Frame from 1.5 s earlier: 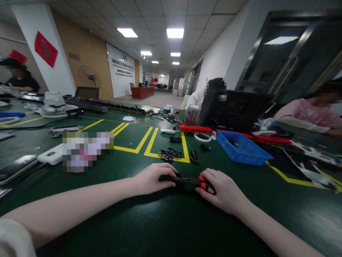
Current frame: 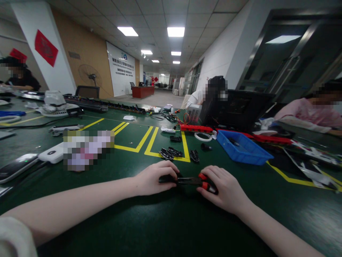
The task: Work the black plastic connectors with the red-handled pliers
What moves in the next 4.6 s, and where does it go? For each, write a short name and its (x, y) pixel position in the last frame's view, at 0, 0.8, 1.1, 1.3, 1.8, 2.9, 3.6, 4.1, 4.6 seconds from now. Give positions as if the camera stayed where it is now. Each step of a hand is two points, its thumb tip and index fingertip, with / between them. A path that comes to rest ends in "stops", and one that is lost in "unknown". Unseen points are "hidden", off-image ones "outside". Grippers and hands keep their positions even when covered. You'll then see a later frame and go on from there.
left hand: (174, 186)/(176, 181) (174, 188)/(177, 183) (173, 191)/(179, 186) (173, 192)/(177, 188) (175, 189)/(179, 189) (173, 193)/(175, 189) (174, 191)/(176, 186) stops
right hand: (198, 186)/(200, 176) (197, 188)/(200, 180) stops

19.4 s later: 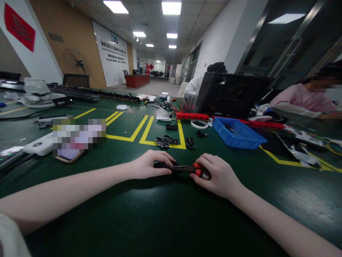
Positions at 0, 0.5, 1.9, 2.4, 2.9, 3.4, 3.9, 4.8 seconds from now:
red-handled needle-nose pliers: (192, 170) (194, 166) (195, 165) (193, 166) (192, 166) (200, 163) (197, 166) (196, 172)
black plastic connector: (166, 166) (168, 168) (168, 168) (168, 168) (168, 168) (170, 171) (173, 166) (174, 172)
right hand: (192, 173)/(196, 167) (193, 169)/(198, 165) (194, 168)/(197, 162) (192, 169)/(196, 163) (192, 170)/(196, 163) (199, 167)/(203, 157) (197, 169)/(200, 159) (196, 174)/(199, 165)

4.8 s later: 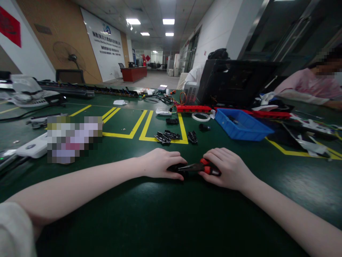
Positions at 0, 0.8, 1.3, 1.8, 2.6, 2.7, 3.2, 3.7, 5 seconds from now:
black plastic connector: (177, 168) (177, 167) (176, 167) (176, 168) (177, 168) (177, 168) (176, 166) (175, 161) (176, 160)
left hand: (182, 180)/(186, 165) (184, 178)/(187, 163) (183, 177)/(183, 167) (183, 177)/(183, 167) (181, 178)/(188, 163) (181, 177)/(187, 162) (181, 177)/(175, 168) (180, 172)/(179, 167) (179, 170)/(179, 165)

